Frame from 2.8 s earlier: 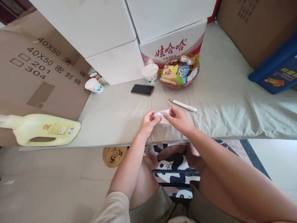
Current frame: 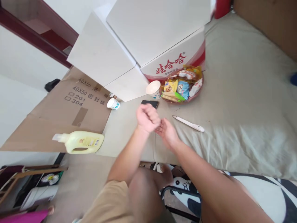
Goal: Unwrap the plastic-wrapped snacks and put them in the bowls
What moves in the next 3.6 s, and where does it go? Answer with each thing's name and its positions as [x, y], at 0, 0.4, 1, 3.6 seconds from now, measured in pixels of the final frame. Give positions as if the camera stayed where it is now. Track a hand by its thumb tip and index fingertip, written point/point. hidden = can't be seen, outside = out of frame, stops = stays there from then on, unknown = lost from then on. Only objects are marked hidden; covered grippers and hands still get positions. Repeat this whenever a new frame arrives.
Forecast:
white paper cup with blue print: [113, 104] [113, 104] [113, 104] [95, 121]
left hand: [147, 101]/[144, 111] [165, 124]/[157, 128] [126, 125]/[124, 130] [97, 121]/[99, 114]
right hand: [161, 119]/[156, 123] [165, 123]/[158, 125] [133, 135]/[135, 138] [135, 149]/[136, 143]

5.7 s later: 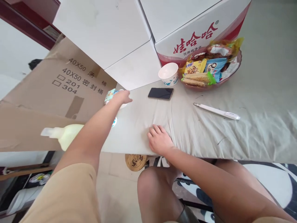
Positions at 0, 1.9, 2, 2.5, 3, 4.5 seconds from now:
white rectangular bowl: [116, 99] [117, 99] [117, 99] [117, 99] [117, 102] [175, 127]
bunch of plastic-wrapped snacks: [110, 96] [113, 97] [113, 97] [113, 97] [113, 99] [181, 119]
left hand: [136, 101]/[134, 94] [154, 97]/[159, 86] [152, 98]/[157, 87] [150, 101]/[150, 88] [129, 111]/[124, 105] [176, 119]/[169, 130]
right hand: [149, 141]/[148, 135] [148, 140]/[146, 133] [147, 140]/[146, 133] [149, 141]/[147, 135] [149, 142]/[148, 136] [189, 129]/[186, 113]

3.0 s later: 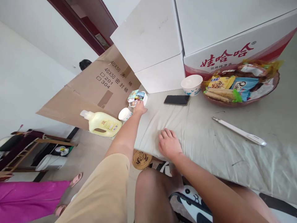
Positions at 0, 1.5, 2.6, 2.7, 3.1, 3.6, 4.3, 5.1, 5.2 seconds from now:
white rectangular bowl: [139, 100] [189, 131] [157, 114] [155, 111] [147, 100] stops
bunch of plastic-wrapped snacks: [136, 97] [196, 124] [203, 120] [198, 120] [196, 122] [201, 123] [199, 120] [186, 114] [186, 114]
plastic-wrapped purple snack: hidden hidden [243, 117] [235, 115] [226, 113] [235, 123] [235, 123] [243, 120] [248, 118]
yellow and blue snack packets: hidden hidden hidden hidden hidden [206, 133] [207, 134] [191, 130] [190, 129]
left hand: [146, 110]/[144, 104] [193, 124]/[184, 133] [169, 126]/[165, 125] [168, 123]/[166, 121] [152, 108]/[151, 101] [194, 133]/[187, 119] [187, 136]/[189, 135] [188, 133]/[185, 126] [187, 133]/[184, 125]
right hand: [160, 142]/[159, 137] [204, 138]/[203, 122] [220, 119]/[210, 124] [211, 123]/[212, 129] [207, 124]/[212, 130] unknown

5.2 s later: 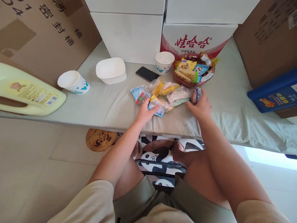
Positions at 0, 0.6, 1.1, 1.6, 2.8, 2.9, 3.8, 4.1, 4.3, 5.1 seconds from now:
white paper cup with blue print: [165, 62] [165, 62] [165, 62] [165, 62] [209, 64] [228, 63] [237, 40] [237, 40] hidden hidden
reddish bowl of snacks: [194, 69] [194, 69] [194, 69] [199, 80] [243, 94] [247, 92] [239, 75] [238, 59] [233, 49] [233, 49]
plastic-wrapped purple snack: [197, 95] [166, 99] [159, 97] stops
yellow and blue snack packets: [159, 105] [141, 100] [161, 104] [148, 104] [151, 105] stops
left hand: [158, 107]/[155, 101] [140, 99]/[135, 96] [160, 102]/[155, 98] [146, 103]/[140, 97] [201, 71]/[202, 72] [215, 70]/[220, 70] [176, 113]/[181, 113] [176, 111]/[183, 111] [176, 113]/[182, 113] [164, 112]/[169, 113]
right hand: [187, 102]/[199, 90] [163, 105]/[168, 89] [193, 91]/[193, 81] [194, 95]/[194, 94] [232, 112]/[233, 115] [234, 111]/[235, 114] [217, 96]/[219, 90] [214, 80]/[219, 74] [208, 80]/[213, 76] [188, 131]/[186, 123]

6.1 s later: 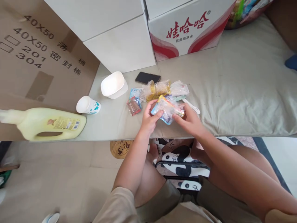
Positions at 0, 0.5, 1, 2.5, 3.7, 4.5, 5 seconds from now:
white paper cup with blue print: [88, 106] [88, 106] [92, 105] [187, 65] [184, 68] stops
white utility knife: [192, 106] [192, 106] [192, 106] [192, 106] [192, 108] [180, 122] [196, 113]
yellow and blue snack packets: [166, 110] [168, 109] [166, 109] [168, 110] [156, 117] [162, 114] [151, 111]
left hand: [164, 111]/[158, 101] [120, 97]/[118, 94] [101, 105]/[94, 99] [173, 68]/[181, 52] [154, 121]/[156, 111] [165, 120]/[155, 109] [148, 115]/[141, 110]
right hand: [172, 115]/[176, 110] [175, 110]/[179, 106] [172, 110]/[175, 106] [181, 112]/[179, 107] [188, 107]/[189, 100] [182, 127]/[179, 131] [195, 118]/[193, 114]

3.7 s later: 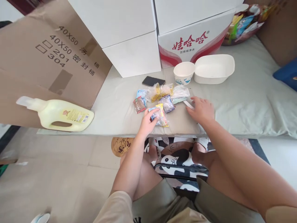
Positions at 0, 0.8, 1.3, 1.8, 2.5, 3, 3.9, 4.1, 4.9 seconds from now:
white utility knife: [192, 108] [180, 117] [195, 112] [210, 103] stops
yellow and blue snack packets: [159, 115] [165, 113] [155, 110] [169, 117] [175, 116] [176, 120] [175, 119] [175, 118] [186, 110]
clear plastic wrap sheet: hidden hidden hidden hidden [163, 119] [160, 122] [169, 135] [169, 133] [173, 127]
left hand: [157, 118]/[159, 109] [167, 117]/[158, 107] [153, 111]/[146, 108] unknown
right hand: [188, 107]/[189, 101] [182, 122]/[180, 126] [194, 116]/[193, 114] [181, 124]/[175, 113] [188, 120]/[182, 111] [184, 126]/[180, 122] [181, 124]/[174, 110] [179, 124]/[177, 116] [179, 114]/[178, 103]

